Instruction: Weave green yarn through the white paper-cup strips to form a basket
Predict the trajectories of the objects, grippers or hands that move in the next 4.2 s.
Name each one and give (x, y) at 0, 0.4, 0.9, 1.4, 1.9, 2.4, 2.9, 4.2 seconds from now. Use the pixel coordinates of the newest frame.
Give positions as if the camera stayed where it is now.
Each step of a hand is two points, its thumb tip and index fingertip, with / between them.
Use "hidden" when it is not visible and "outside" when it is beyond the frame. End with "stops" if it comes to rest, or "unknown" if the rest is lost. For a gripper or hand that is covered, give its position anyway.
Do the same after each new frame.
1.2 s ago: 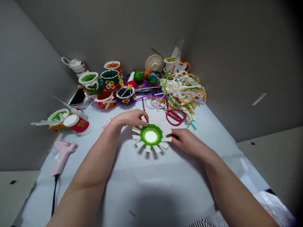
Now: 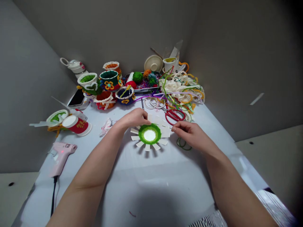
green yarn strand: (180, 139) (181, 139) (178, 139) (174, 137) (174, 136) (178, 137) (178, 135) (173, 135)
left hand: (150, 124)/(146, 124) (150, 124)/(146, 124) (149, 123)/(144, 123) (146, 126)/(146, 123) (158, 128)/(160, 126) (155, 122)/(154, 121) (153, 120)/(151, 119) (155, 127)/(152, 125)
right hand: (173, 129)/(173, 133) (174, 127)/(174, 131) (172, 133)/(173, 137) (169, 137)/(165, 138) (169, 135)/(164, 136) (172, 129)/(172, 134) (173, 129)/(173, 133) (170, 134)/(167, 138)

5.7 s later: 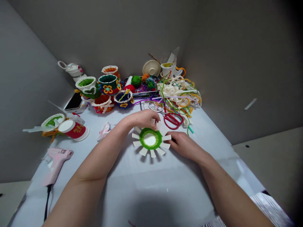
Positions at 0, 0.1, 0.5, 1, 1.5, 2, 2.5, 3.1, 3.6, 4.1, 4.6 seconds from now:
green yarn strand: hidden (173, 141) (172, 135) (169, 133) (170, 139) (172, 141) (171, 139) (170, 137) (169, 140) (169, 138) (167, 138)
left hand: (156, 130)/(160, 125) (154, 131)/(159, 126) (153, 128)/(150, 127) (151, 126)/(148, 125) (149, 128)/(150, 127) (157, 132)/(157, 130) (155, 132)/(154, 130) (152, 127)/(149, 125) (151, 125)/(152, 122) (149, 128)/(156, 123) (152, 134)/(156, 129)

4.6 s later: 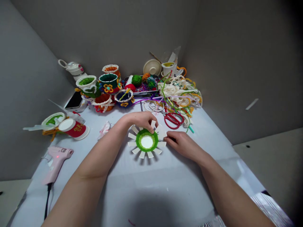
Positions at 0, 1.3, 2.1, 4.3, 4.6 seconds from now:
green yarn strand: (167, 137) (169, 146) (172, 149) hidden (172, 138)
left hand: (153, 133)/(157, 129) (150, 126)/(150, 123) (157, 130)/(160, 125) (156, 132)/(163, 126) (156, 131)/(154, 129)
right hand: (166, 139)/(166, 143) (166, 143)/(166, 140) (167, 139)/(162, 139) unknown

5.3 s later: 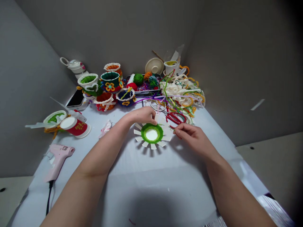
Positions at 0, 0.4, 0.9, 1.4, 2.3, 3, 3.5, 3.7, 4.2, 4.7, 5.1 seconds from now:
slit white paper cup with green weaving: (151, 134) (151, 133) (153, 136) (149, 142) (151, 134) (151, 132) (154, 136) (154, 137) (154, 137) (153, 133) (153, 133)
green yarn strand: (172, 128) (171, 140) (171, 140) (171, 139) (171, 128) (170, 138) (186, 130) (186, 130) (186, 130) (174, 127) (177, 124)
left hand: (156, 124)/(153, 123) (155, 123)/(151, 122) (157, 127)/(163, 116) (153, 130)/(161, 127) (156, 123)/(153, 123) (154, 122)/(151, 121) (153, 129)/(157, 121) (160, 128)/(164, 122) (156, 127)/(159, 127) (156, 121)/(155, 122) (155, 121)/(154, 122)
right hand: (176, 131)/(177, 136) (173, 144)/(173, 148) unknown

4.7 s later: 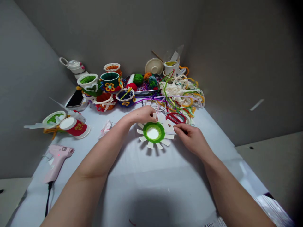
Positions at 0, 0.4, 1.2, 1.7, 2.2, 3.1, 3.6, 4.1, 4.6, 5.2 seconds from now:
slit white paper cup with green weaving: (153, 133) (153, 133) (155, 132) (155, 134) (154, 141) (155, 139) (155, 136) (154, 137) (152, 136) (151, 134)
green yarn strand: (173, 127) (176, 124) (178, 132) (186, 129) (185, 131) (173, 128) (175, 134) (175, 133) (172, 131) (170, 129)
left hand: (155, 121)/(155, 122) (155, 122)/(154, 122) (154, 120)/(153, 121) (160, 126)/(163, 122) (159, 131)/(163, 127) (158, 127)/(156, 127) (153, 124)/(154, 123) (159, 128)/(165, 121) (157, 127)/(157, 126) (155, 123)/(153, 123)
right hand: (175, 129)/(172, 130) (181, 125)/(179, 122) (173, 135)/(167, 136) (172, 136)/(163, 135) (171, 140)/(163, 141) (177, 129)/(176, 130) (171, 136)/(166, 137) (170, 137)/(163, 137) (171, 134)/(166, 135) (176, 131)/(173, 128)

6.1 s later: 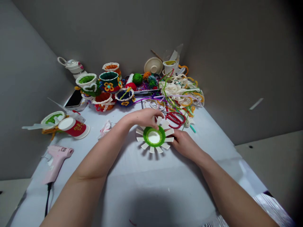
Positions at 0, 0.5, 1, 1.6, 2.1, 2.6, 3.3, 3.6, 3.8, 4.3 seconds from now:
slit white paper cup with green weaving: (154, 137) (153, 140) (150, 136) (153, 132) (154, 137) (152, 141) (153, 137) (152, 133) (155, 130) (157, 135)
green yarn strand: (175, 136) (175, 137) (171, 127) (175, 134) (176, 137) (175, 137) (171, 127) (173, 127) (178, 132) (178, 134)
left hand: (158, 129)/(163, 120) (159, 131)/(157, 129) (154, 125)/(152, 124) (156, 122)/(152, 121) (156, 130)/(161, 120) (158, 131)/(159, 130) (157, 125)/(156, 125) (155, 122)/(154, 121) (157, 119)/(155, 119) (157, 129)/(160, 121)
right hand: (170, 137)/(163, 138) (169, 139)/(163, 139) (176, 128)/(175, 130) (172, 136)/(169, 139) (169, 138)/(165, 138) (170, 139)/(165, 141) (175, 129)/(175, 132) (177, 127)/(177, 131) (172, 133)/(170, 136) (172, 136)/(166, 136)

